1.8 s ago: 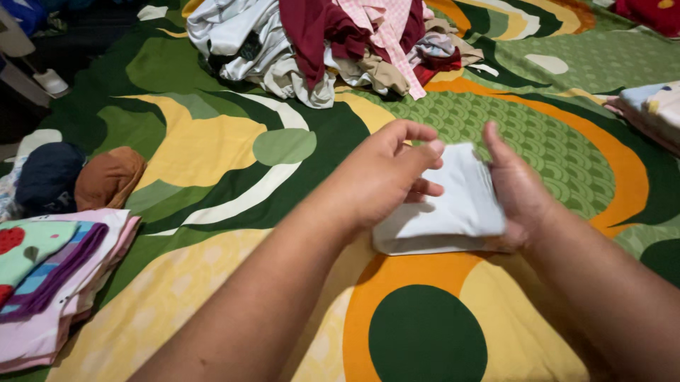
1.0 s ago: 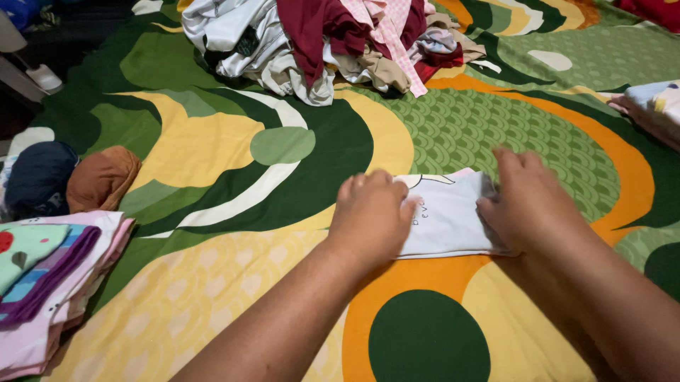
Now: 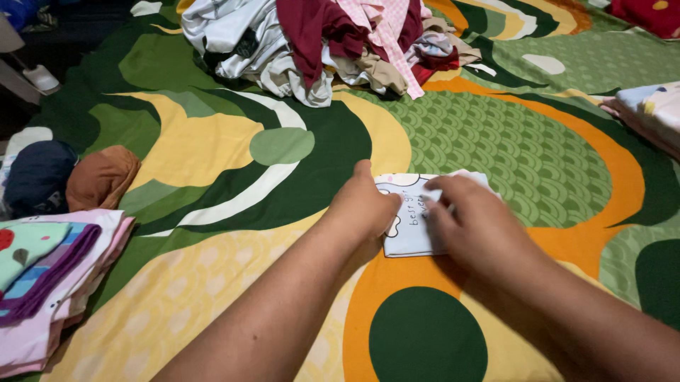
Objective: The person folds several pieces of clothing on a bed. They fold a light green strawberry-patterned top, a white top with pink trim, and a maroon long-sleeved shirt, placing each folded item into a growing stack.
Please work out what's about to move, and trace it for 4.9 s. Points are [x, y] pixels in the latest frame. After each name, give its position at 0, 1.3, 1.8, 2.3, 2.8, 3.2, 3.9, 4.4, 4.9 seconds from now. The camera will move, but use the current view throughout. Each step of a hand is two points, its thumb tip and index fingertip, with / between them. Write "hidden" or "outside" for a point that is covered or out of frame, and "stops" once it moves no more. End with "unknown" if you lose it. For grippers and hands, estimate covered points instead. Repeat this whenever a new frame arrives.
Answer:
white top with pink trim: [420, 215] [396, 203] [386, 195] [200, 192] outside outside [29, 285] [42, 280] outside
left hand: [399, 196]/[372, 171] [360, 210]/[376, 184] [333, 196]/[339, 159] [70, 189]/[103, 141] outside outside outside outside [221, 154]/[211, 127]
right hand: [430, 207]/[431, 190] [414, 210]/[412, 176] [403, 180]/[405, 175] [214, 183]/[210, 150] outside outside outside outside [219, 201]/[213, 157]

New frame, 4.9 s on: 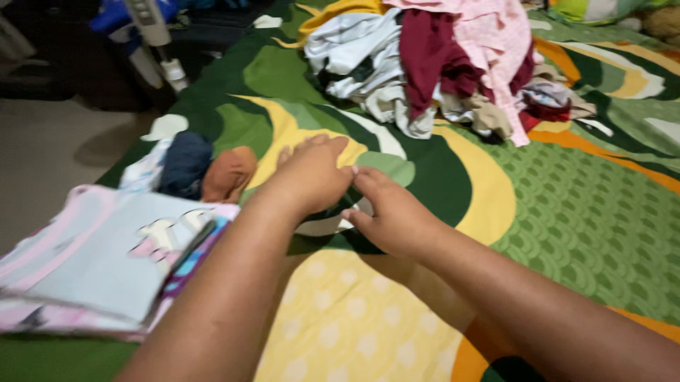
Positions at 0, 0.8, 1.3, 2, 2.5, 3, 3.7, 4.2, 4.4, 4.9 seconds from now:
maroon shirt: [433, 55] [440, 58] [439, 106] [391, 144] [446, 136] [446, 136] [398, 148] [463, 147] [462, 149] [466, 155]
pink gingham garment: [495, 45] [495, 45] [495, 45] [499, 65] [552, 208] [529, 178] [580, 156] [662, 114] [640, 157] [645, 100]
left hand: [349, 171]/[340, 144] [381, 158]/[369, 137] [418, 104]/[439, 106] [361, 135]/[367, 130] [509, 172]/[510, 172] [513, 146]/[490, 107] [497, 135]/[491, 130] [421, 185]/[408, 140] [412, 175]/[407, 153] [397, 158]/[392, 159]
right hand: [344, 215]/[344, 174] [411, 114]/[415, 101] [430, 157]/[413, 164] [591, 75]/[567, 77] [565, 162]/[554, 171] [580, 158]/[561, 148] [604, 172]/[625, 130] outside [626, 155]/[644, 123] [650, 124]/[655, 99]

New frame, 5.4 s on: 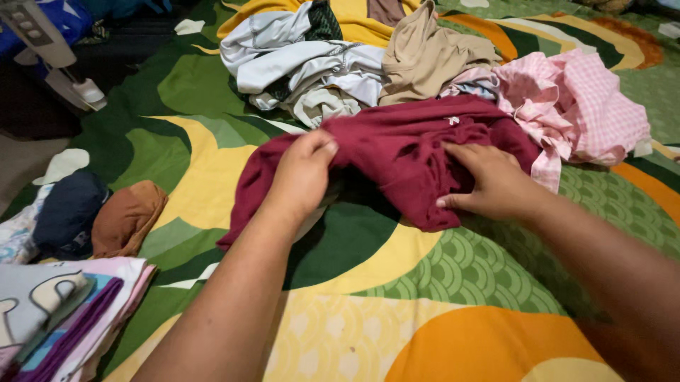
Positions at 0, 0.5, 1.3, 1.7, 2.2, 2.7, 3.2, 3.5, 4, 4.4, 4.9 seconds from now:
maroon shirt: [393, 159] [391, 156] [405, 211] [452, 240] [481, 226] [491, 261] [455, 281] [441, 261] [480, 325] [469, 284] [474, 291]
left hand: [332, 146]/[331, 150] [315, 68]/[323, 70] [354, 181]/[381, 150] [409, 223]/[438, 218] [361, 165]/[348, 146] [344, 164]/[363, 177] [450, 229]/[472, 238] [267, 126]/[306, 130] [444, 111]/[483, 115] [367, 144]/[346, 104] [438, 145]/[484, 132]
right hand: [446, 199]/[449, 149] [457, 199]/[447, 143] [447, 249]/[445, 168] [491, 209]/[486, 170] [651, 146]/[580, 136] [653, 180]/[598, 172] [537, 225]/[509, 208] outside/[670, 281] [441, 253]/[465, 172] [548, 189]/[531, 154] [543, 201]/[561, 143]

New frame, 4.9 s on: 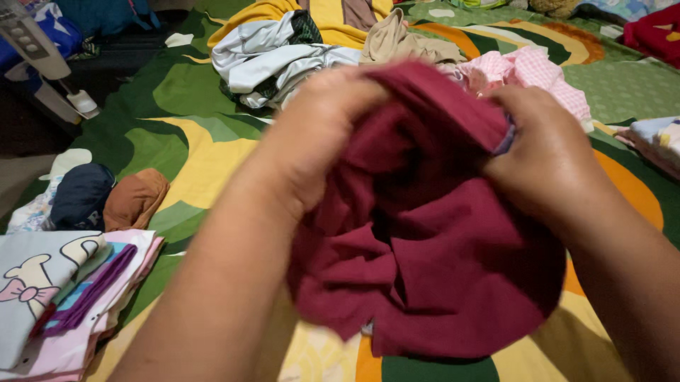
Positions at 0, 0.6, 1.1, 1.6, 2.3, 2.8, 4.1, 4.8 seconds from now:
maroon shirt: [425, 218] [462, 224] [438, 221] [432, 236] [424, 218] [453, 201] [420, 198] [443, 195]
left hand: [383, 96]/[414, 86] [441, 183]/[432, 128] [373, 91]/[406, 98] [364, 129]/[376, 136] [325, 150]/[340, 167] [409, 162]/[385, 147] [341, 108]/[377, 108] [378, 106]/[396, 107]
right hand: [476, 151]/[483, 105] [547, 95]/[516, 83] [534, 110]/[543, 107] [459, 156]/[451, 174] [519, 165]/[529, 140] [509, 68]/[479, 65] [464, 137]/[439, 129] [556, 45]/[516, 52]

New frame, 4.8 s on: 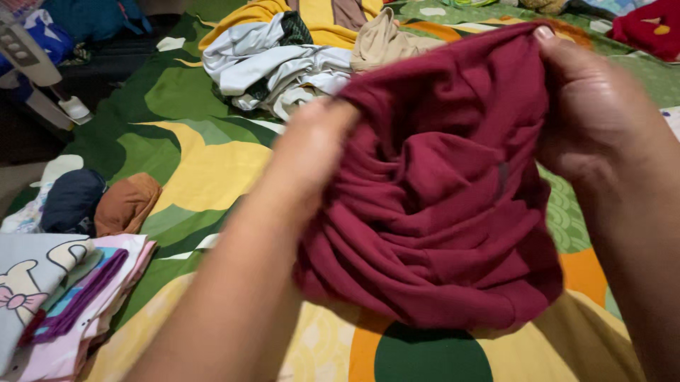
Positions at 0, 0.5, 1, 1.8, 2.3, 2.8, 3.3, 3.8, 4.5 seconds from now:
maroon shirt: [436, 191] [411, 234] [410, 239] [417, 235] [422, 206] [397, 218] [383, 210] [397, 233] [408, 138]
left hand: [368, 101]/[387, 102] [382, 95]/[401, 98] [357, 115]/[368, 114] [405, 120]/[400, 125] [318, 171]/[327, 164] [343, 151]/[366, 169] [292, 127]/[318, 130] [341, 221]/[351, 210] [254, 90]/[272, 78]
right hand: [546, 38]/[507, 46] [406, 172]/[391, 160] [399, 194]/[380, 180] [452, 187]/[449, 139] outside [413, 202]/[419, 159] [464, 250]/[450, 248] [387, 209]/[384, 193] [584, 61]/[602, 31]

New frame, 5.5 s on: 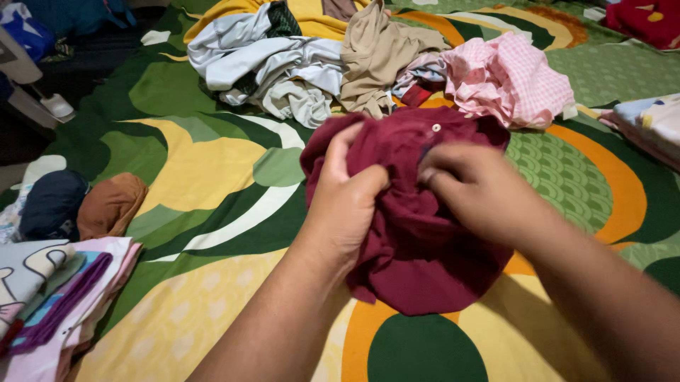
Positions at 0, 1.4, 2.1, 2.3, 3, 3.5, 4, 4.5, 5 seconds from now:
maroon shirt: [409, 207] [403, 213] [404, 211] [396, 218] [414, 217] [419, 130] [407, 167] [402, 147] [403, 167]
left hand: [384, 176]/[374, 125] [371, 160]/[353, 152] [413, 120]/[414, 133] [412, 127]/[419, 134] [264, 171]/[281, 160] [198, 60]/[229, 50] [345, 194]/[325, 208] [159, 118]/[196, 116] [281, 165]/[289, 165]
right hand: [423, 180]/[419, 173] [511, 105]/[507, 114] [509, 145]/[496, 99] [479, 192]/[459, 143] [508, 185]/[495, 165] [544, 61]/[512, 67] [522, 177]/[512, 159] [596, 124]/[588, 122] [568, 161]/[567, 145]

